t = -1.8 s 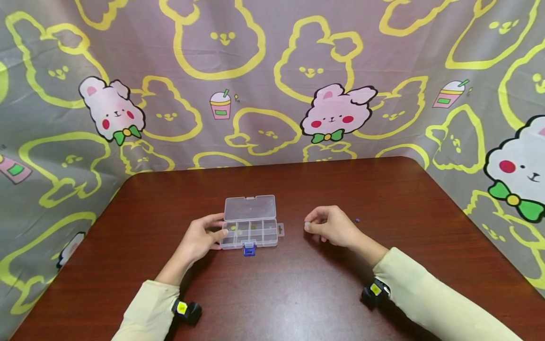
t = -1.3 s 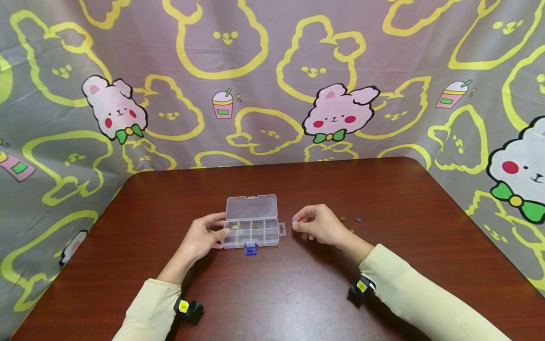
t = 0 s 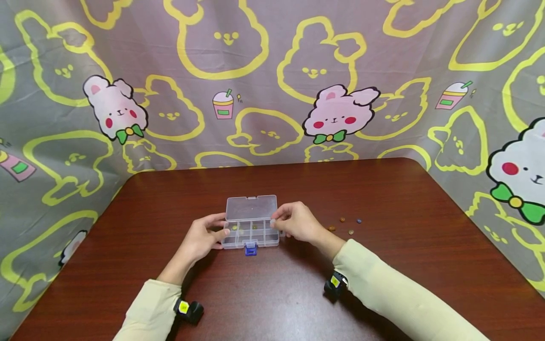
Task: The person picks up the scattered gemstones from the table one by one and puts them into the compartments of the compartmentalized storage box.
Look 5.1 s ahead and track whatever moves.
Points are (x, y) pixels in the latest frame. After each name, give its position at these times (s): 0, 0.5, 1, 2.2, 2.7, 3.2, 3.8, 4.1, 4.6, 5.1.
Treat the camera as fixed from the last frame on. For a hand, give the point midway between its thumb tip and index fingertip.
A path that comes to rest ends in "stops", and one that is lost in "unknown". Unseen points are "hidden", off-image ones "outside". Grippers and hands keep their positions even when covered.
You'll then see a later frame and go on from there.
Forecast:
right hand: (271, 225) (272, 225) (287, 227) (343, 238) (354, 236) stops

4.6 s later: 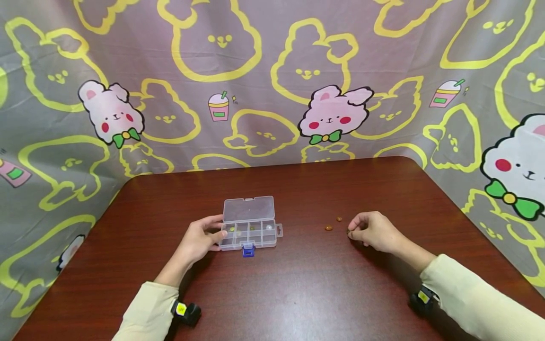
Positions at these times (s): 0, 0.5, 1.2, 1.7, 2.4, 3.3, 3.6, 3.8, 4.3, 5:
pale yellow-green gemstone: (349, 233) (349, 232) (330, 232) (313, 232) (286, 233) (265, 235) (260, 235) (255, 235) (245, 237) (235, 237)
right hand: (350, 234) (350, 233) (331, 234) (314, 234) (286, 234) (264, 237) (258, 238) (254, 238) (243, 239) (232, 240)

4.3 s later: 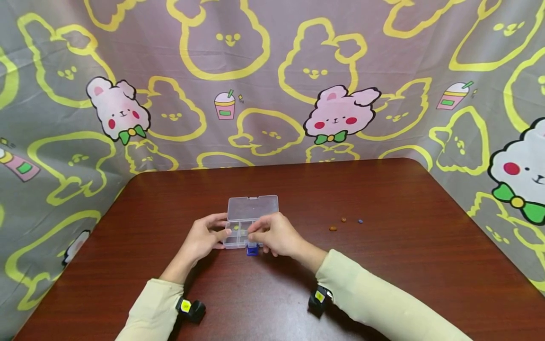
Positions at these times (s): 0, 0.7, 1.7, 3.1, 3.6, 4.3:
pale yellow-green gemstone: (250, 236) (239, 236) (232, 237) stops
right hand: (248, 238) (237, 239) (230, 239) (287, 241) (313, 238) (332, 230)

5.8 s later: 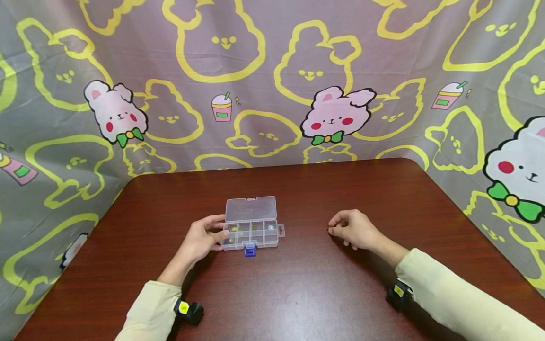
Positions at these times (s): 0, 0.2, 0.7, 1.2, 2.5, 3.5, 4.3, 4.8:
oval amber gemstone: (330, 228) (330, 228) (329, 229) (320, 233) (291, 232) (267, 233) (247, 236) (243, 236)
right hand: (330, 230) (331, 231) (329, 230) (319, 234) (290, 233) (266, 236) (248, 239) (243, 239)

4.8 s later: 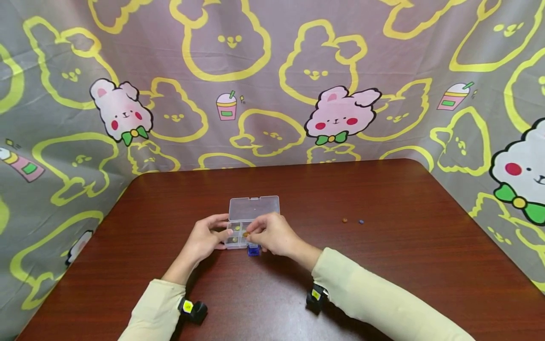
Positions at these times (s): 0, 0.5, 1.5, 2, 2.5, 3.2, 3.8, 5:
right hand: (247, 238) (246, 237) (264, 236) (290, 237) (324, 237) (357, 230) (367, 226) (362, 223)

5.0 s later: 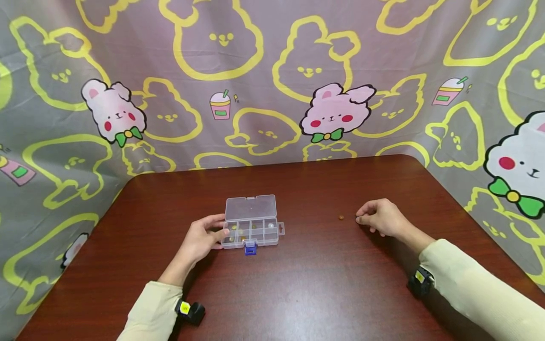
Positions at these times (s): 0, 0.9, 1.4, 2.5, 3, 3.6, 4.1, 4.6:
blue gemstone: (358, 219) (358, 219) (351, 221) (322, 230) (311, 230) (296, 230) (285, 230) (276, 229)
right hand: (358, 220) (360, 219) (352, 222) (323, 232) (313, 233) (298, 232) (286, 232) (275, 232)

